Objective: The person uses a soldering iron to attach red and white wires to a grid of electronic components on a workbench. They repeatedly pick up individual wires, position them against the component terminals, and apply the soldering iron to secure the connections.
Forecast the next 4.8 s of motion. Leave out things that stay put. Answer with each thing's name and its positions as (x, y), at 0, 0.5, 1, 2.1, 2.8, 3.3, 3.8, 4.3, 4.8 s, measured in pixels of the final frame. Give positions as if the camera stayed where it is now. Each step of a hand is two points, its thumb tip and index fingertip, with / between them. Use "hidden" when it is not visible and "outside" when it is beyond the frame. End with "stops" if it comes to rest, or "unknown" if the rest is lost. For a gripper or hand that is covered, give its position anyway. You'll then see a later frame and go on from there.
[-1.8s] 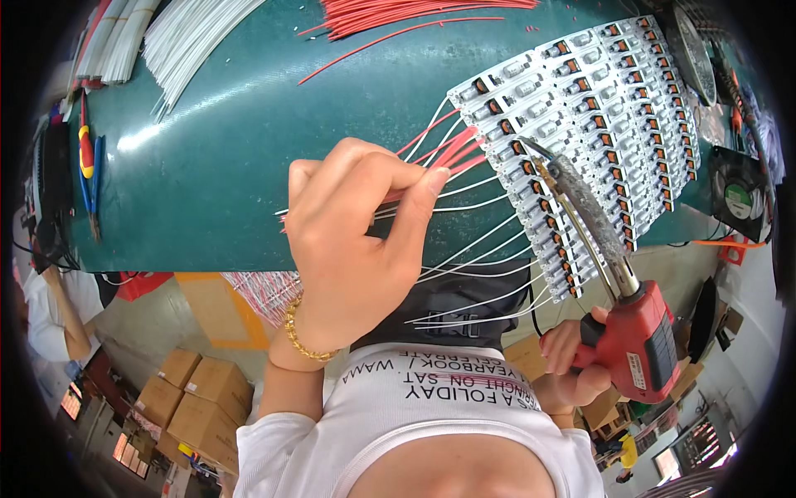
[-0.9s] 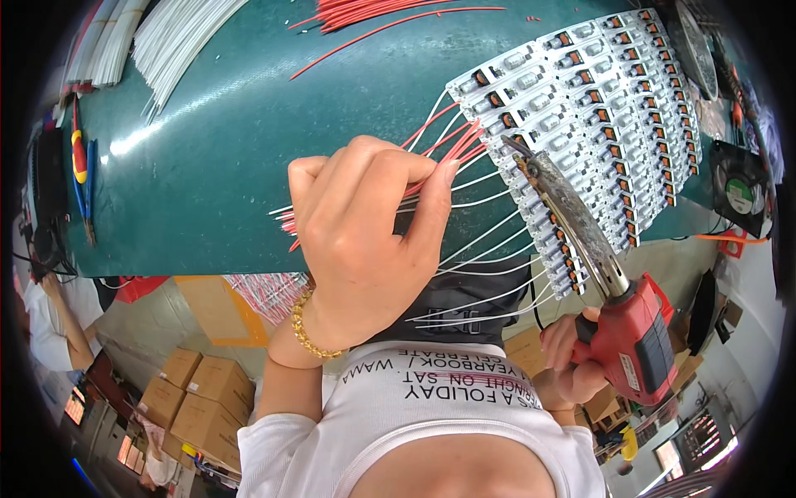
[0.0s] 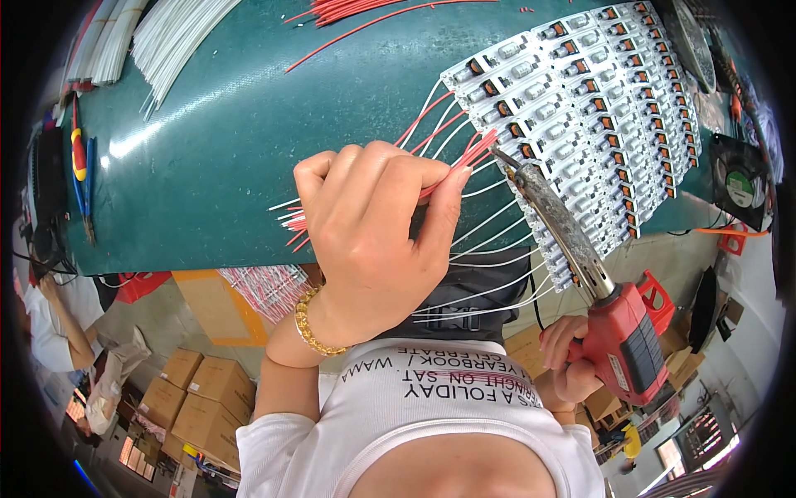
red soldering gun: (611, 316) (620, 316) (624, 329) (622, 335) (612, 334) (618, 348) (603, 340) (608, 343) (609, 344)
bunch of red wires: (429, 189) (428, 186) (439, 207) (447, 219) (448, 219) (474, 243) (472, 233) stops
left hand: (444, 172)/(435, 181) (445, 170)/(435, 180) (448, 195)/(443, 207) (457, 208)/(449, 213) (460, 207)/(452, 214) (478, 232)/(471, 242) (472, 222)/(469, 236) stops
right hand: (581, 366)/(573, 317) (591, 382)/(584, 295) (596, 390)/(590, 304) (589, 397)/(589, 307) (584, 393)/(581, 313) (589, 403)/(591, 319) (573, 391)/(575, 329) (579, 400)/(579, 320) (579, 398)/(576, 326)

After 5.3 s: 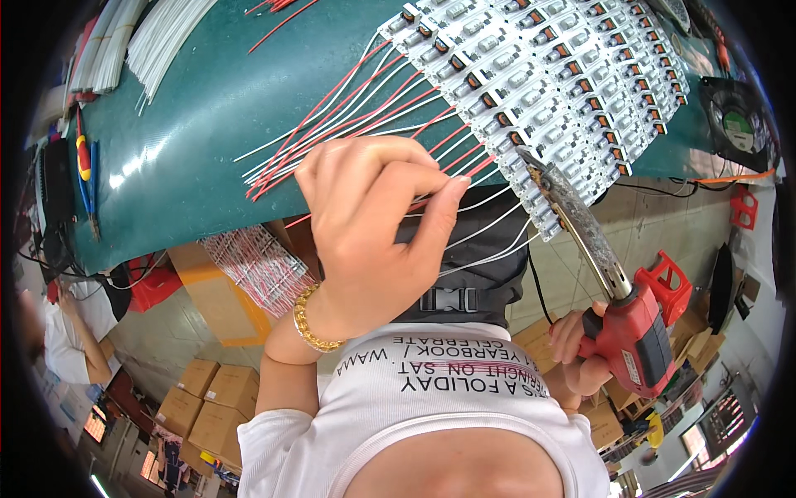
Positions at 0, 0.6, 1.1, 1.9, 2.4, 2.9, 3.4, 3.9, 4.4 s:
red soldering gun: (627, 314) (623, 319) (622, 326) (618, 325) (621, 325) (743, 130) (718, 201) (701, 222) (646, 331)
bunch of red wires: (442, 193) (441, 196) (474, 200) (476, 199) (472, 197) hidden hidden hidden hidden
bunch of red wires: hidden hidden hidden hidden hidden hidden outside outside (449, 211)
left hand: (441, 180)/(437, 184) (451, 183)/(444, 187) (454, 199)/(452, 200) (458, 199)/(456, 204) (450, 200)/(447, 205) (429, 202)/(427, 196) outside outside (454, 208)/(443, 220)
right hand: (601, 386)/(596, 292) (597, 386)/(592, 306) (600, 390)/(597, 304) (592, 393)/(588, 307) (598, 394)/(594, 304) (725, 156)/(716, 149) (693, 237)/(695, 200) (679, 268)/(672, 218) (611, 406)/(624, 314)

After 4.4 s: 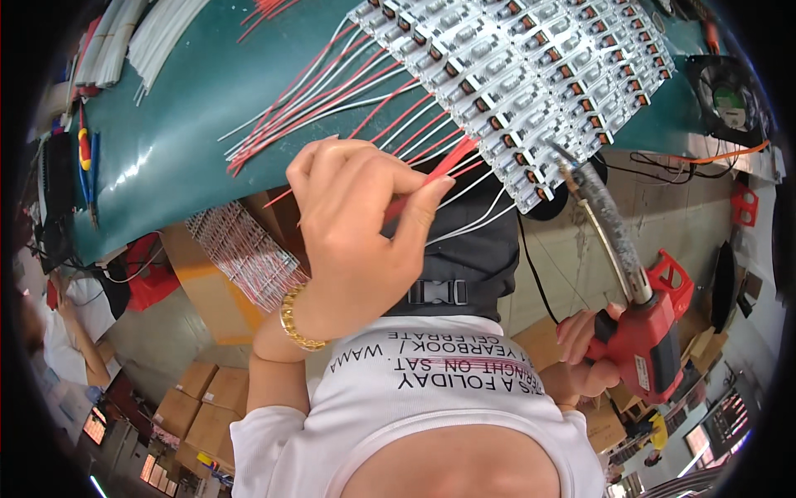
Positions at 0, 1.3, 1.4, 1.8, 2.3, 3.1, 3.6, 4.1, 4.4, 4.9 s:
red soldering gun: (643, 315) (631, 332) (626, 333) (616, 328) (635, 331) (622, 338) (621, 333) (618, 334) (620, 336) (640, 335)
bunch of red wires: (423, 184) (466, 199) (469, 198) (469, 198) (471, 207) (473, 212) (475, 215) (478, 215) (478, 215) (460, 199)
left hand: (429, 182)/(415, 192) (457, 208)/(449, 209) (461, 207)/(451, 210) (465, 206)/(452, 209) (460, 218)/(451, 217) unknown
right hand: (608, 397)/(618, 298) (607, 397)/(606, 310) (606, 396)/(601, 312) (592, 382)/(595, 322) (610, 397)/(603, 313) (601, 398)/(598, 323) (602, 389)/(597, 323) (594, 388)/(591, 317) (594, 401)/(594, 320) (609, 398)/(610, 315)

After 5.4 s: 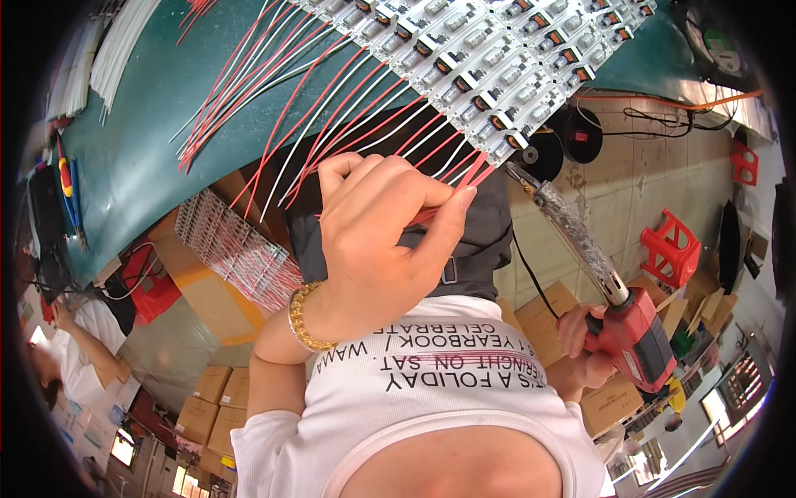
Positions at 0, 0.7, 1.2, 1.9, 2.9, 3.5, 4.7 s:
red soldering gun: (626, 315) (625, 305) (626, 306) (629, 310) (695, 78) (623, 37) (653, 55)
bunch of red wires: (454, 192) (446, 193) (449, 192) (452, 188) outside outside outside
left hand: (456, 194)/(442, 215) (444, 195)/(432, 207) (447, 194)/(435, 206) (449, 191)/(438, 204) outside outside outside
right hand: (604, 372)/(598, 298) (598, 369)/(591, 293) (607, 372)/(595, 291) (604, 381)/(596, 297) (689, 205)/(657, 86) (662, 104)/(598, 84) (671, 131)/(600, 95)

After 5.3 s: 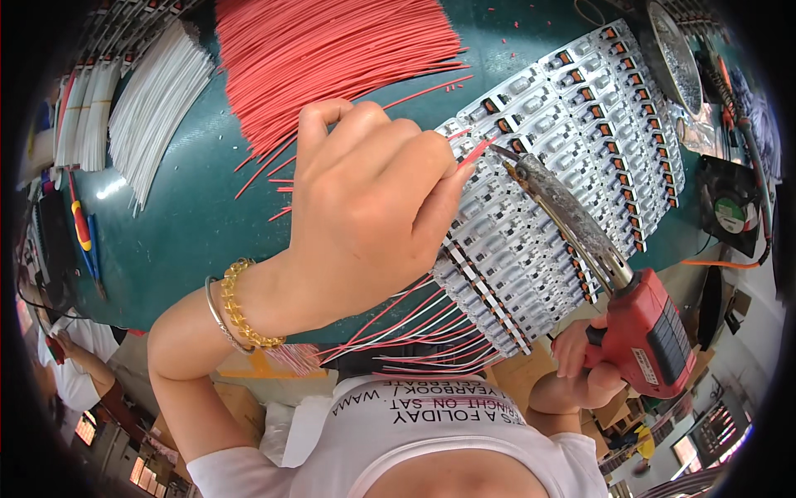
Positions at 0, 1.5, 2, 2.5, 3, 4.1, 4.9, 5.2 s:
red soldering gun: (632, 299) (650, 308) (621, 309) (631, 317) (618, 317) (621, 339) (610, 345) (605, 332)
bunch of red wires: (454, 168) (473, 182) (476, 179) (473, 175) (484, 196) (513, 212) (508, 207) (509, 205)
left hand: (447, 165)/(437, 180) (464, 180)/(455, 191) (457, 177)/(452, 192) (455, 177)/(450, 185) (470, 198)/(468, 198) (487, 209)/(493, 214) stops
right hand: (601, 381)/(598, 305) (622, 385)/(602, 307) (591, 382)/(590, 314) (596, 391)/(597, 309) (599, 384)/(588, 317) (589, 403)/(589, 322) (567, 402)/(580, 334) (584, 386)/(577, 329)

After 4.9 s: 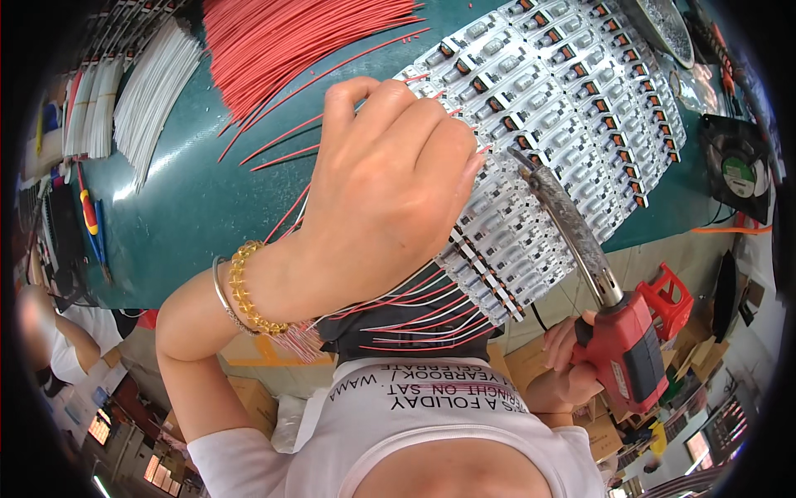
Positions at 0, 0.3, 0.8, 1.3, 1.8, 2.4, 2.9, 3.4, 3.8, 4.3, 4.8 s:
red soldering gun: (618, 319) (612, 305) (623, 308) (633, 282) (631, 284) (642, 307) (618, 321) (620, 325) (634, 329) (616, 328) (617, 333)
bunch of red wires: hidden hidden hidden (336, 28) (294, 24) (417, 179) (447, 193) (447, 192) (396, 153) (474, 206) (470, 207)
left hand: (457, 155)/(460, 158) (460, 157)/(458, 158) (460, 158)/(457, 159) (349, 40)/(346, 26) (331, 16)/(324, 11) (424, 168)/(414, 166) (445, 190)/(436, 203) (451, 191)/(441, 200) (410, 166)/(419, 176) (474, 202)/(465, 217) (472, 200)/(463, 218)
right hand: (571, 384)/(584, 308) (590, 366)/(582, 303) (588, 378)/(586, 295) (609, 355)/(597, 277) (607, 349)/(595, 279) (609, 375)/(601, 294) (593, 390)/(585, 315) (584, 392)/(591, 308) (599, 392)/(598, 309) (597, 393)/(584, 317) (577, 394)/(589, 320)

